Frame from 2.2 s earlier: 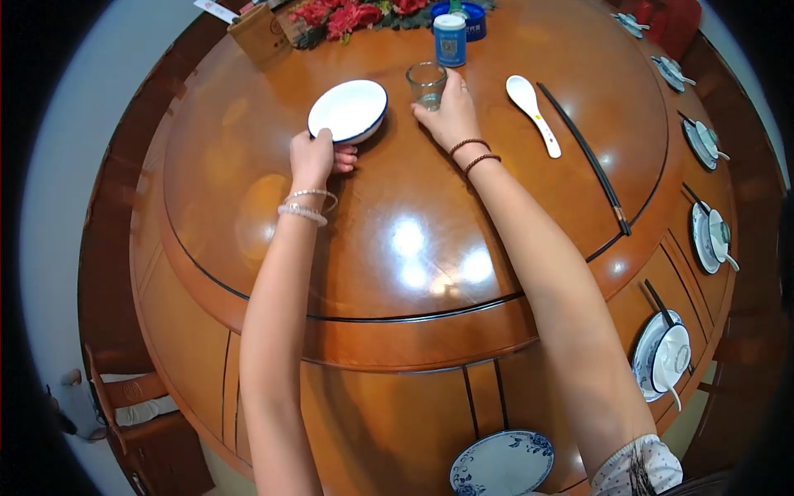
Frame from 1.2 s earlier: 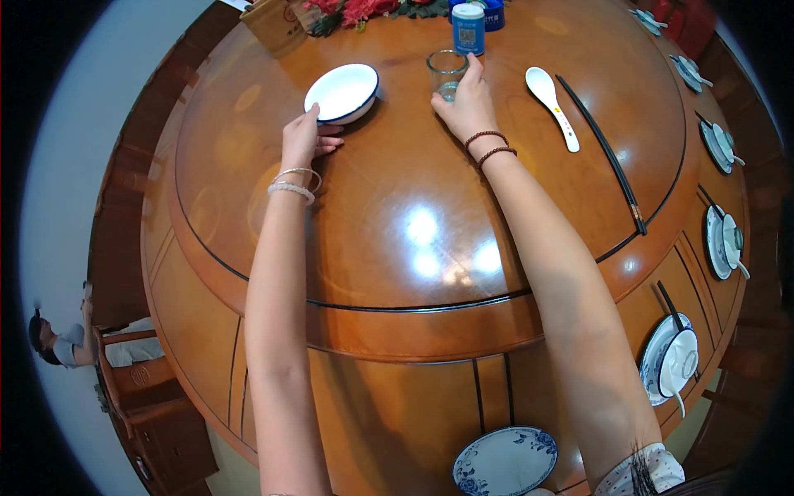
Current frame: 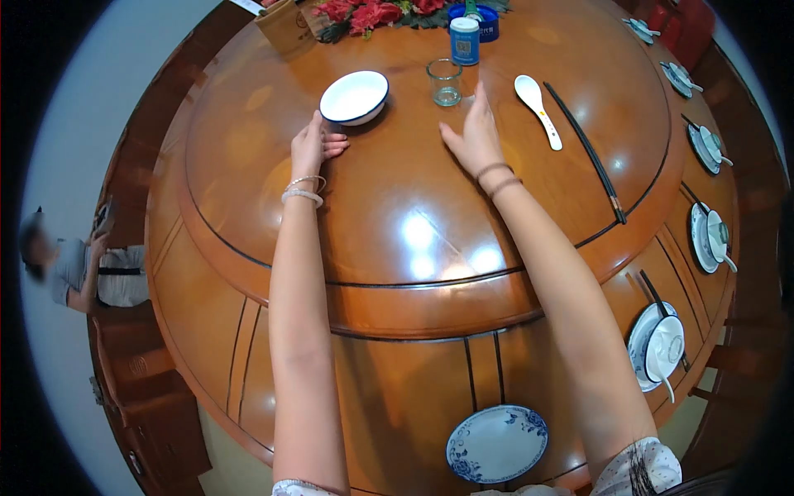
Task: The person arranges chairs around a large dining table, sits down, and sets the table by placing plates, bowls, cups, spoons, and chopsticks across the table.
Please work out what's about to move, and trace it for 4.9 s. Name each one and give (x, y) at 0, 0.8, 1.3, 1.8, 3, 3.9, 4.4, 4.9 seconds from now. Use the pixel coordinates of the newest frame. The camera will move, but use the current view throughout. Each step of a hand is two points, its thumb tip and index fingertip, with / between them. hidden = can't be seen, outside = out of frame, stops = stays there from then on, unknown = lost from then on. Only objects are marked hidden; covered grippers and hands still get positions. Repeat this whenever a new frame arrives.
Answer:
blue floral plate: (498, 444) (498, 444) (496, 445) (427, 416) (268, 114) (279, 120) stops
left hand: (317, 111)/(328, 126) (442, 459)/(428, 447) (457, 462)/(450, 448) (387, 454)/(373, 437) (254, 127)/(256, 138) (338, 392)/(321, 381) (429, 467)/(431, 460) (663, 392)/(644, 382)
right hand: (443, 127)/(481, 85) (503, 269)/(503, 241) (501, 268)/(502, 242) (510, 269)/(506, 243) (272, 160)/(283, 122) (323, 321)/(311, 280) (451, 445)/(439, 410) (705, 337)/(706, 320)

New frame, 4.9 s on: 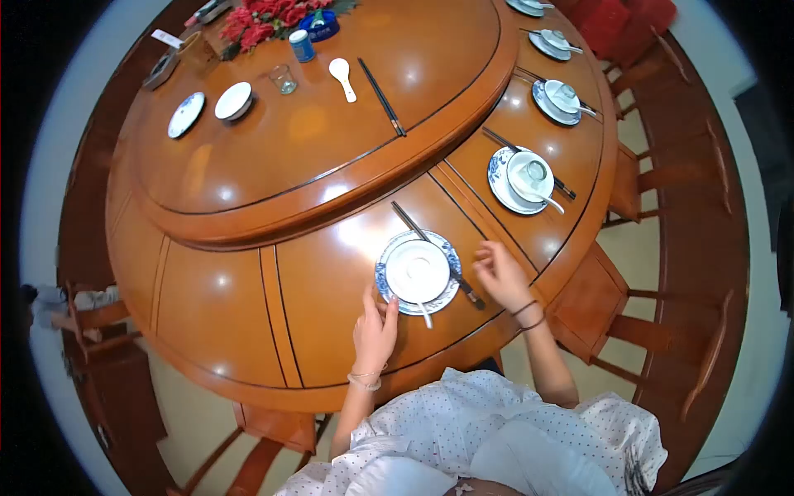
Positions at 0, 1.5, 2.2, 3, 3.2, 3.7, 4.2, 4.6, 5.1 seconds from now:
pair of black chopsticks: (437, 254) (398, 79) (410, 74) (417, 71) stops
white ceramic spoon: (419, 301) (419, 301) (419, 301) (419, 301) (410, 295) (350, 246) (298, 148) (261, 108) (245, 94)
small clear glass cup: (419, 269) (419, 269) (419, 269) (416, 263) (416, 269) (386, 160) (328, 80) (308, 83) (339, 66)
left hand: (391, 303)/(375, 291) (374, 187)/(353, 163) (379, 316)/(367, 315) (419, 299)/(402, 298) (419, 306)/(394, 303) (365, 279)/(367, 279) (306, 177)/(314, 181) (266, 129)/(272, 134) (249, 99)/(243, 106)
right hand: (475, 266)/(483, 249) (408, 90)/(407, 82) (421, 85)/(423, 72) (421, 287)/(407, 259) (427, 277)/(421, 250) (397, 156)/(378, 148) (318, 87)/(332, 63) (301, 88)/(311, 63) (321, 71)/(341, 53)

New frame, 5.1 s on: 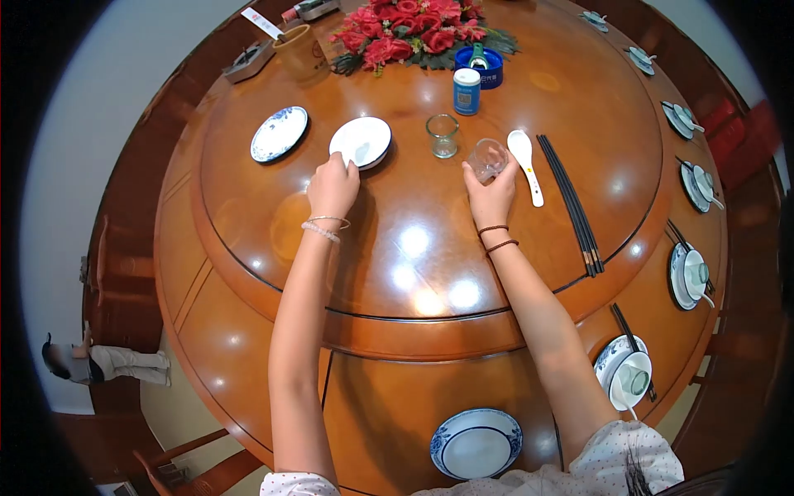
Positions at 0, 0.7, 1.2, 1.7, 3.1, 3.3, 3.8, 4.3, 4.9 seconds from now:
white bowl with blue rim: (363, 141) (363, 141) (363, 141) (363, 141) (363, 141) (362, 144) (352, 139) (350, 141) (404, 138)
white ceramic spoon: (347, 151) (458, 132) (495, 155) (496, 154) (493, 169) stops
small clear glass cup: (488, 160) (511, 169) (554, 213) (552, 211) (528, 215) (433, 201) (388, 143) (393, 138) (398, 142)
left hand: (351, 161)/(341, 165) (458, 164)/(441, 160) (507, 178)/(483, 178) (508, 190)/(482, 190) (373, 145)/(352, 161) (341, 147)/(355, 162) (327, 145)/(349, 157) (336, 147)/(331, 152) (337, 173)/(319, 175)
right hand: (464, 164)/(498, 146) (482, 170)/(523, 157) (528, 209)/(565, 203) (523, 209)/(559, 201) (502, 218)/(540, 197) (419, 208)/(448, 172) (383, 151)/(409, 124) (384, 146)/(420, 125) (385, 153)/(429, 121)

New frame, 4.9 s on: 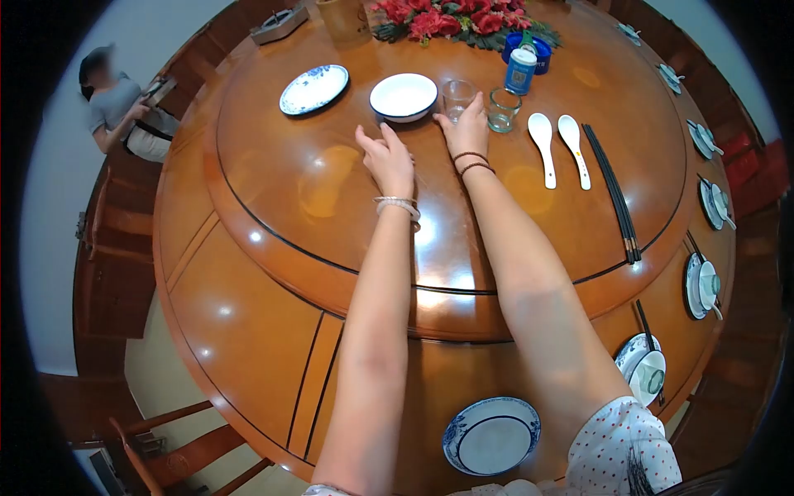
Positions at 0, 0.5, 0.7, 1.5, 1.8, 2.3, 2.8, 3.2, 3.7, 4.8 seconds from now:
small clear glass cup: (458, 100) (516, 100) stops
white bowl with blue rim: (495, 444) (495, 444) (495, 444) (495, 444) (495, 444) (470, 449) (413, 156) (400, 135) (392, 139) (380, 108)
blue floral plate: (491, 435) (491, 435) (491, 435) (491, 435) (491, 435) (473, 443) (348, 365) (272, 145) (325, 106) (307, 116)
left hand: (385, 124)/(361, 126) (422, 151)/(403, 147) (443, 196)/(441, 192) (434, 468)/(432, 455) (432, 476)/(416, 458) (436, 461)/(425, 454) (305, 391)/(304, 386) (250, 174)/(260, 175) (304, 124)/(307, 128) (282, 137)/(287, 143)
right hand: (435, 115)/(483, 92) (464, 166)/(487, 138) (495, 208)/(500, 185) (561, 236)/(561, 221) (565, 311)/(569, 293) (496, 455)/(504, 437) (435, 175)/(443, 177) (416, 152)/(424, 154) (412, 150)/(422, 153) (390, 119)/(405, 122)

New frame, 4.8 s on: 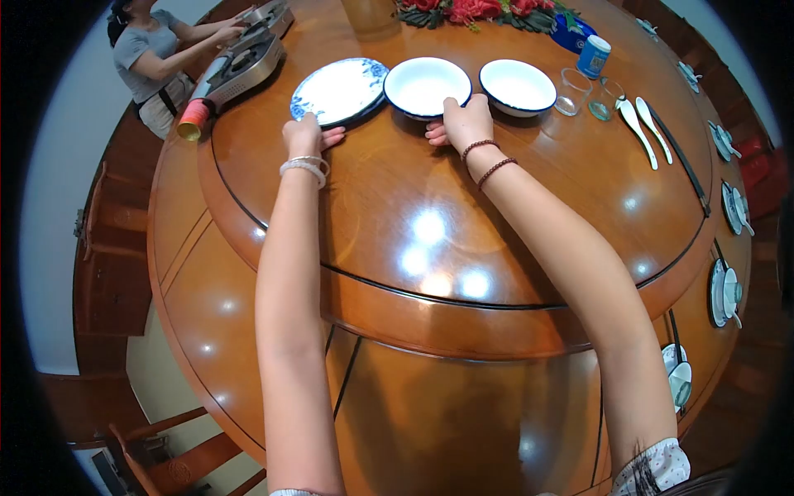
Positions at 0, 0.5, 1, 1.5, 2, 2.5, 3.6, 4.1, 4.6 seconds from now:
pair of black chopsticks: (676, 347) (676, 347) (676, 347) (676, 347) (676, 347) (676, 347) (676, 347) (679, 358) (720, 291)
white ceramic spoon: (668, 420) (668, 420) (668, 420) (668, 420) (668, 420) (668, 420) (668, 420) (663, 420) (718, 390)
left hand: (312, 113)/(315, 121) (305, 107)/(314, 120) (299, 154)/(297, 164) outside outside outside/(419, 488) (651, 462)/(632, 452) (669, 435)/(659, 423) (717, 416)/(710, 401)
right hand: (445, 98)/(459, 104) (432, 76)/(438, 95) (569, 315)/(579, 271) (580, 327)/(596, 283) (568, 328)/(585, 286) (568, 331)/(582, 290) (698, 393)/(701, 376) (687, 401)/(692, 382) (737, 335)/(736, 324)

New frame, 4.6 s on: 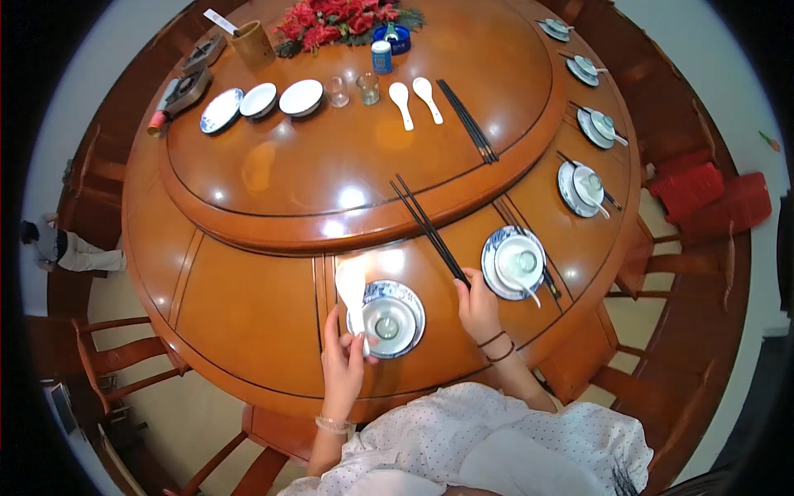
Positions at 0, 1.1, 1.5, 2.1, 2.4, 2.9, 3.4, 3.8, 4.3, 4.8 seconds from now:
pair of black chopsticks: (432, 232) (473, 117) (474, 117) (475, 116) stops
white ceramic spoon: (354, 301) (431, 88) (429, 88) (432, 90) stops
small greenish glass cup: (386, 326) (386, 326) (386, 326) (386, 326) (386, 326) (386, 326) (384, 328) (382, 327) (375, 204) (384, 106)
white bowl with blue rim: (386, 326) (386, 326) (386, 326) (386, 326) (386, 326) (386, 326) (386, 326) (380, 324) (325, 274) (326, 172)
left hand: (363, 334)/(343, 307) (438, 102)/(431, 109) (435, 105)/(423, 109) (443, 112)/(426, 110) (446, 114)/(428, 112) (388, 236)/(374, 218) (361, 349)/(350, 335) (370, 335)/(369, 327) (311, 289)/(312, 281) (312, 187)/(312, 189)
right hand: (460, 283)/(465, 273) (486, 128)/(486, 122) (485, 129)/(486, 123) (475, 136)/(486, 120) (475, 139)/(485, 120) (479, 130)/(491, 116) (386, 329)/(387, 303) (384, 340)/(389, 323) (357, 213)/(374, 189) (371, 116)/(395, 99)

